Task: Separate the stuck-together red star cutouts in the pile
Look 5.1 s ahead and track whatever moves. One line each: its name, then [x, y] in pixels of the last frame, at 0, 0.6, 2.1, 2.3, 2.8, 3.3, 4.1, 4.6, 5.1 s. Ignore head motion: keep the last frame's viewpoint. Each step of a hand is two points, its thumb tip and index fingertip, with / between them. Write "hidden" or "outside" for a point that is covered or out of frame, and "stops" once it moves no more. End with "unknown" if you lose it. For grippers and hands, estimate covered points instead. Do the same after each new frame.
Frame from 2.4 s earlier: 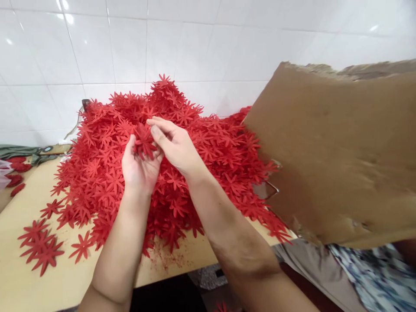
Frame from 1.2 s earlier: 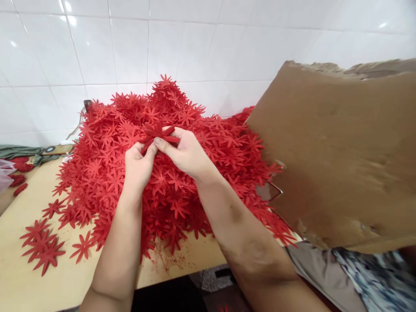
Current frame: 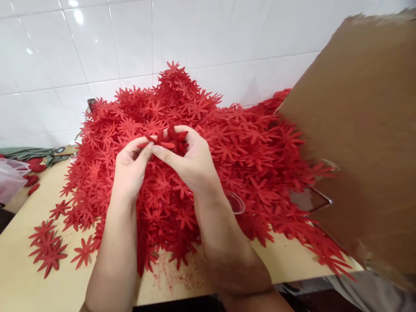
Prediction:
stack of red star cutouts: [168, 140] [193, 131] [177, 142] [181, 139] [182, 141] [170, 142] [167, 142] [171, 142] [172, 143]
left hand: [157, 143]/[153, 139] [158, 139]/[156, 133] [155, 138]/[154, 138] [137, 135]/[132, 136] [143, 139]/[136, 129] [141, 139]/[140, 140] [161, 149]/[156, 137] [160, 146]/[155, 133] [134, 138]/[131, 139]
right hand: [151, 147]/[164, 136] [175, 131]/[182, 132] [160, 148]/[169, 144] [163, 147]/[172, 141] [163, 138]/[174, 146] [152, 151]/[161, 143] [156, 148]/[166, 143] [157, 145]/[168, 144] [152, 151]/[161, 145]

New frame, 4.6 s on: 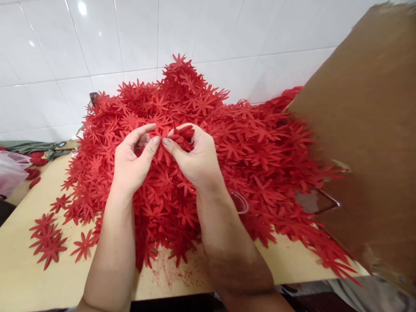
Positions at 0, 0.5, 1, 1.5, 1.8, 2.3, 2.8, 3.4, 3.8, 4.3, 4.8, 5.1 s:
stack of red star cutouts: [174, 137] [176, 137] [180, 135] [179, 134] [177, 134] [177, 132] [167, 137] [164, 137] [158, 140] [167, 135] [172, 133] [184, 129]
stack of red star cutouts: hidden hidden hidden hidden hidden hidden hidden hidden hidden [115, 138] [152, 132] [134, 128]
left hand: [163, 140]/[158, 127] [136, 131]/[133, 133] [169, 144]/[164, 139] [131, 135]/[121, 120] [165, 141]/[160, 146] [153, 135]/[151, 129] [165, 139]/[161, 128] [151, 135]/[150, 134] [155, 135]/[151, 132] [120, 129]/[117, 128] [163, 137]/[158, 139] [141, 133]/[134, 130]
right hand: [160, 139]/[171, 138] [155, 145]/[164, 139] [161, 134]/[171, 140] [159, 140]/[170, 135] [165, 133]/[169, 135] [167, 135]/[168, 128] [155, 142]/[154, 140] [154, 137]/[158, 139] [144, 149]/[145, 147] [156, 137]/[163, 140] [168, 127]/[165, 150] [178, 126]/[176, 127]

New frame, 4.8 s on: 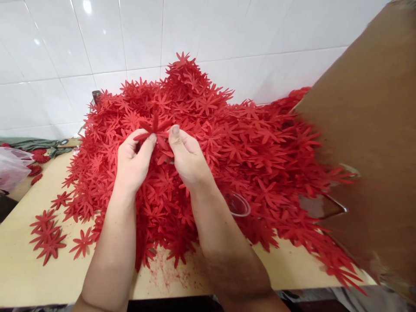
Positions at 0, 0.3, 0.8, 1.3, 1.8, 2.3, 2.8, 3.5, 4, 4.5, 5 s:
stack of red star cutouts: [173, 133] [185, 129] hidden hidden hidden hidden hidden hidden hidden hidden hidden
stack of red star cutouts: [153, 131] [134, 126] [163, 134] [171, 131] [180, 125] [205, 111] [176, 130] [158, 136] [204, 121] [171, 131] [165, 133]
left hand: [164, 136]/[158, 138] [141, 132]/[135, 129] [164, 139]/[166, 142] [169, 144]/[165, 143] [167, 141]/[162, 146] [137, 130]/[130, 133] [154, 135]/[149, 139] [146, 134]/[140, 136] [131, 130]/[128, 134] [163, 137]/[161, 130] [143, 135]/[143, 136]
right hand: [169, 126]/[166, 149] [179, 125]/[177, 127] [156, 142]/[152, 140] [169, 132]/[164, 131] [181, 122]/[178, 129] [198, 118]/[195, 121] [164, 131]/[166, 135] [154, 142]/[149, 140] [191, 121]/[195, 124] [167, 135]/[166, 133] [163, 137]/[160, 134]

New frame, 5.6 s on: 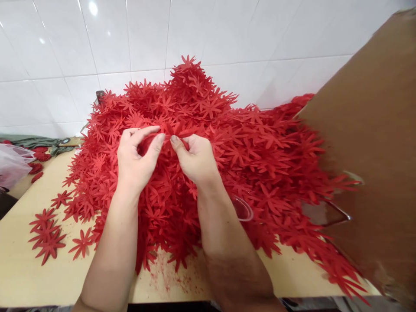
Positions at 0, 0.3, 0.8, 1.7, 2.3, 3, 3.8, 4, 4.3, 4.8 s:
stack of red star cutouts: [168, 134] [169, 134] [163, 136] [160, 135] [160, 135] [160, 137] [167, 137] [155, 140] [164, 145] [162, 137]
left hand: [161, 136]/[158, 128] [167, 139]/[162, 128] [157, 135]/[152, 142] [162, 138]/[158, 143] [165, 138]/[153, 143] [162, 134]/[157, 150] [173, 143]/[161, 152] [163, 137]/[148, 146] [171, 139]/[152, 152] [168, 132]/[154, 153]
right hand: [169, 133]/[177, 155] [163, 138]/[167, 156] [173, 138]/[174, 150] [161, 140]/[165, 147] [185, 131]/[184, 133] [164, 143]/[161, 141] [178, 131]/[182, 133] [215, 119]/[221, 123] [200, 120]/[202, 124] [165, 139]/[167, 141]

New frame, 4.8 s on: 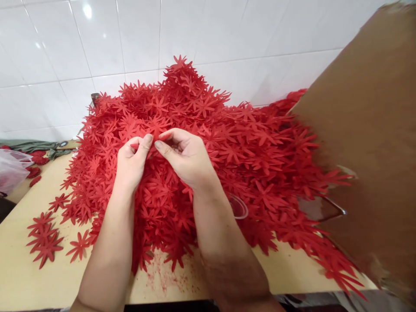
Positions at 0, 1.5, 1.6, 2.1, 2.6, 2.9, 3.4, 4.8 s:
stack of red star cutouts: [152, 139] [155, 142] [155, 141] [171, 132] [167, 135] [168, 134] [196, 129] [163, 135]
left hand: [157, 133]/[146, 154] [166, 141]/[146, 156] [162, 137]/[148, 156] [142, 127]/[146, 134] [164, 138]/[162, 139] [157, 138]/[154, 145] [155, 141]/[148, 127] [157, 138]/[155, 138]
right hand: [153, 141]/[157, 143] [150, 147]/[151, 144] [150, 149]/[152, 146] [169, 129]/[170, 130] [167, 130]/[171, 141] [162, 136]/[166, 134] [188, 124]/[190, 129] [166, 128]/[179, 151]

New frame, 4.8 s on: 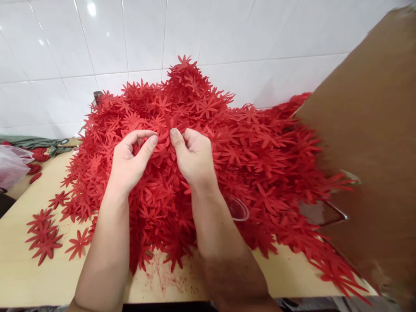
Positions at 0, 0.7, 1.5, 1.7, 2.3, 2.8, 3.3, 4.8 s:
stack of red star cutouts: hidden hidden [113, 132] [124, 132] [146, 138] [132, 127] [137, 132] [137, 131]
left hand: [160, 137]/[158, 137] [161, 141]/[155, 141] [125, 127]/[121, 135] [133, 129]/[128, 133] [161, 141]/[156, 138] [137, 132]/[126, 136] [148, 137]/[137, 137] [147, 137]/[138, 138]
right hand: [169, 127]/[182, 151] [150, 148]/[152, 148] [161, 140]/[168, 148] [161, 137]/[165, 142] [159, 135]/[169, 152] [159, 137]/[165, 140] [167, 130]/[176, 146] [168, 129]/[173, 142]

